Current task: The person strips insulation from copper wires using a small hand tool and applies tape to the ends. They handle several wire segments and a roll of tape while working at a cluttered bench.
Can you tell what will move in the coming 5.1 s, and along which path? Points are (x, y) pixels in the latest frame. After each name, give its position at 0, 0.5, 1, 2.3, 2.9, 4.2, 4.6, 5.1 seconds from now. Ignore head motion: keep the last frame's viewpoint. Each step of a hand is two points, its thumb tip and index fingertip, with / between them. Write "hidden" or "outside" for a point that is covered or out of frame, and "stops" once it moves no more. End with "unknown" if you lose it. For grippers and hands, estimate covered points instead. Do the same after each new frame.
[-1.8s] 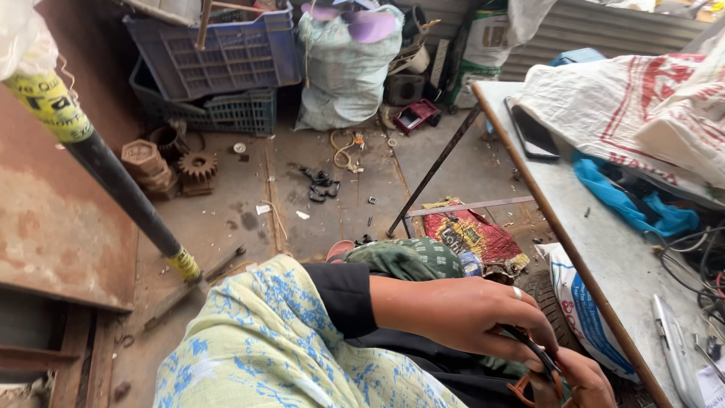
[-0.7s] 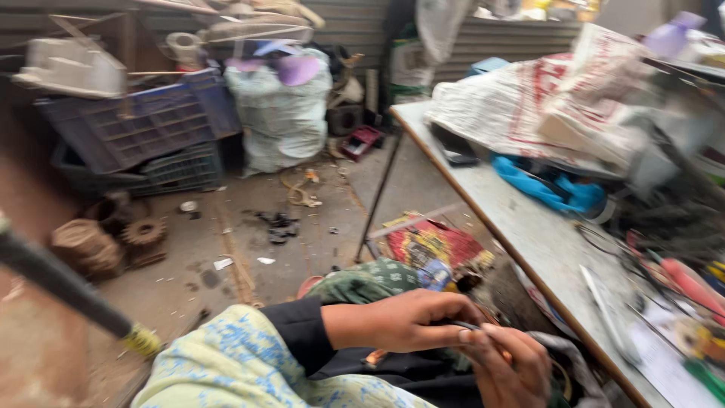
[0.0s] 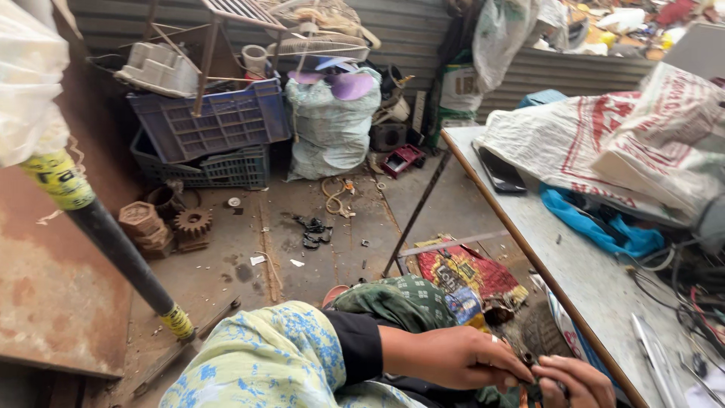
copper wire loop partly wrapped in black insulation: (526, 368) (531, 372) (512, 384) (514, 374) (519, 344) (517, 371) (516, 382) (505, 370)
wad of black tape: hidden (545, 359) (522, 365) (542, 362) hidden (545, 407) outside (547, 407)
left hand: (501, 382)/(521, 382) (512, 386)/(520, 368) (509, 377)/(504, 361) (519, 392)/(513, 363) (493, 323)/(487, 323) (515, 399)/(526, 355) (515, 393)/(524, 377) (505, 360)/(500, 351)
right hand: (535, 373)/(534, 365) (542, 352)/(534, 354) (516, 371)/(515, 358) (541, 362)/(544, 351) (487, 375)/(477, 362) (493, 405)/(530, 376) (545, 398)/(546, 397) (536, 383)/(534, 377)

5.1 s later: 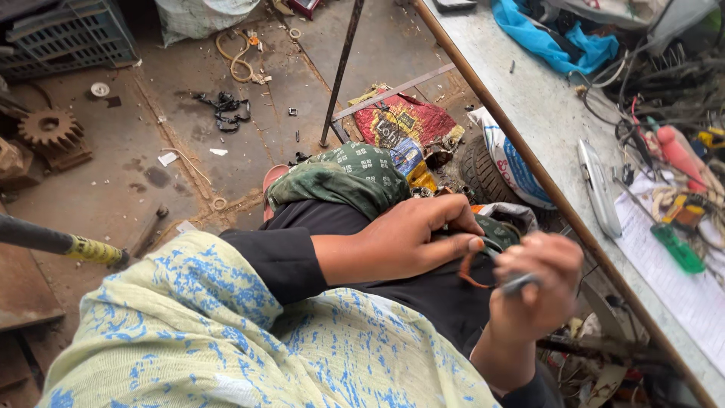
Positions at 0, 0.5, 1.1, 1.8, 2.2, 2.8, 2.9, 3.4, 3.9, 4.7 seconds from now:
copper wire loop partly wrapped in black insulation: (473, 254) (459, 207) (461, 240) (474, 254) (465, 251) (462, 218) (458, 222) (463, 224) (466, 215) (474, 237)
wad of black tape: (519, 283) hidden hidden (497, 245) (498, 246) hidden hidden hidden hidden hidden
left hand: (473, 244)/(466, 234) (453, 218)/(448, 193) (447, 245)/(463, 226) (468, 257)/(468, 232) (462, 246)/(473, 235) (457, 252)/(442, 233) (453, 250)/(439, 232) (450, 228)/(463, 213) (453, 227)/(459, 240) (476, 271)/(484, 257)
right hand: (507, 262)/(503, 254) (448, 224)/(443, 208) (487, 242)/(462, 207) (519, 241)/(503, 238) (502, 262)/(495, 230) (480, 230)/(475, 233) (473, 226)/(466, 229) (433, 233)/(422, 221) (442, 249)/(458, 231) (529, 237)/(533, 232)

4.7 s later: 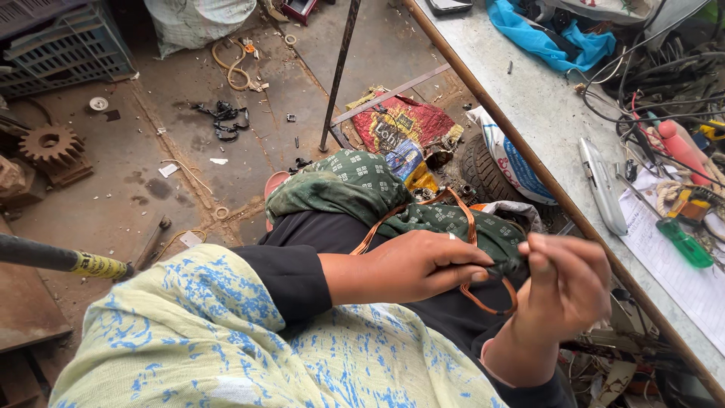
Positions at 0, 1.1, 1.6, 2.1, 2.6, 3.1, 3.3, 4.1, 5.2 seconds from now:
copper wire loop partly wrapped in black insulation: (473, 244) (479, 230) (486, 250) (496, 253) (494, 253) (496, 252) (496, 256) (491, 253) (477, 257)
wad of black tape: hidden hidden (538, 265) hidden hidden hidden hidden (518, 235) hidden
left hand: (478, 279)/(485, 264) (451, 234)/(453, 224) (482, 271)/(488, 256) (477, 261)/(489, 243) (492, 251)/(502, 237) (495, 240)/(502, 236) (498, 250)/(510, 244) (490, 277)/(493, 260) (482, 244)/(495, 230)
right hand: (530, 242)/(534, 237) (453, 247)/(457, 232) (528, 256)/(530, 250) (491, 251)/(475, 253) (516, 235)/(494, 223) (485, 267)/(502, 249) (500, 262)/(498, 259) (517, 239)/(540, 223) (468, 253)/(487, 234)

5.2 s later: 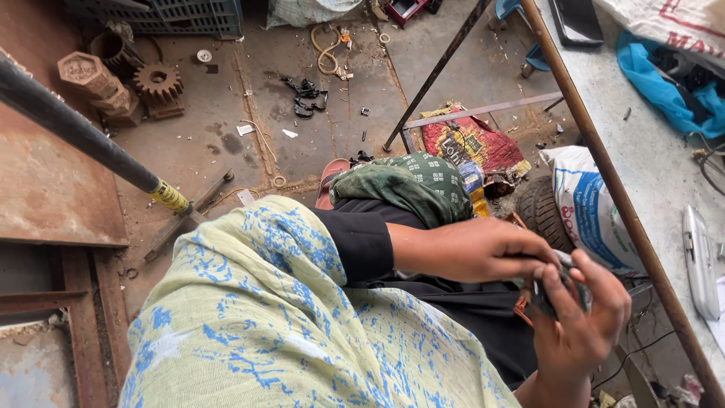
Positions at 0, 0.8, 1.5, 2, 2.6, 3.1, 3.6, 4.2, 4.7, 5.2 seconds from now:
copper wire loop partly wrapped in black insulation: (532, 289) (541, 291) (539, 277) (538, 275) (538, 281) (540, 294) (535, 283) (529, 282) (538, 262) (538, 270)
left hand: (542, 276)/(556, 267) (531, 293)/(551, 271) (536, 255)/(541, 251) (534, 267)/(543, 276) (532, 275)/(554, 275) (532, 301)/(547, 284) (529, 278)/(541, 269) (532, 287)/(535, 284) (529, 291)/(523, 296) (525, 296)/(510, 299)
right hand: (523, 282)/(550, 268) (538, 275)/(535, 271) (513, 311)/(573, 269) (522, 295)/(547, 279) (547, 292)/(549, 287) (586, 280)/(607, 268) (548, 280)/(522, 275) (526, 287)/(538, 277) (515, 296)/(535, 283) (529, 295)/(536, 285)

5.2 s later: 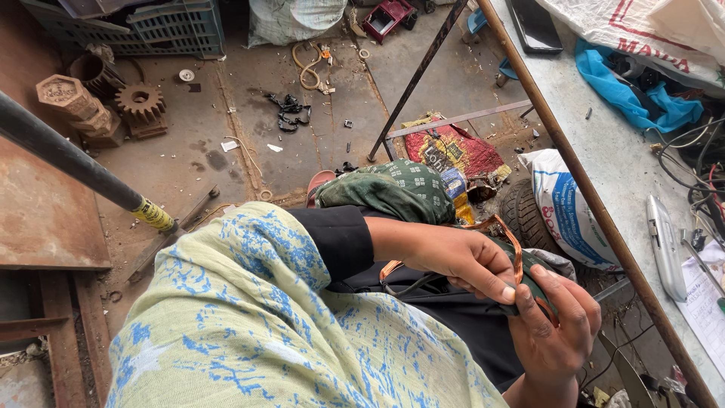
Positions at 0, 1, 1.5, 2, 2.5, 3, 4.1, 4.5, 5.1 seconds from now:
copper wire loop partly wrapped in black insulation: (518, 270) (514, 287) (510, 303) (515, 289) (521, 281) (524, 267) (520, 273) (526, 271) (501, 258)
wad of black tape: hidden (543, 304) (566, 290) (558, 300) (555, 319) (629, 323) (584, 294) (588, 268) (561, 271)
left hand: (507, 296)/(493, 299) (506, 301)/(506, 290) (509, 308)/(517, 294) (509, 338)/(508, 296) (513, 331)/(501, 309) (510, 375)/(537, 325) (521, 351)/(513, 345) (516, 357)/(514, 343) (504, 298)/(473, 273)
right hand: (512, 295)/(517, 283) (526, 299)/(544, 284) (549, 290)/(555, 282) (533, 297)/(540, 295) (523, 309)/(537, 307) (609, 326)/(601, 317) (576, 294)/(563, 293) (581, 268)/(571, 270) (562, 278)/(548, 272)

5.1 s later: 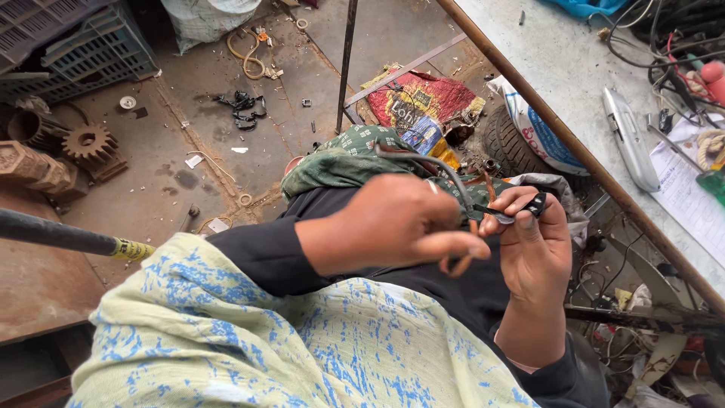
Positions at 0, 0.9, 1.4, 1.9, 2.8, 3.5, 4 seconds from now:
copper wire loop partly wrapped in black insulation: (464, 210) (485, 217) (492, 219) (476, 195) (472, 221) (478, 221) (485, 207)
left hand: (472, 252)/(439, 233) (465, 215)/(475, 202) (467, 217)/(478, 206) (457, 177)/(460, 167) (472, 238)/(482, 224) (467, 228)/(476, 215) (472, 210)/(482, 207)
right hand: (532, 213)/(518, 210) (470, 214)/(436, 244) (453, 225)/(432, 230) (517, 226)/(524, 203) (496, 231)/(501, 230) (493, 222)/(473, 222) (465, 234)/(481, 220)

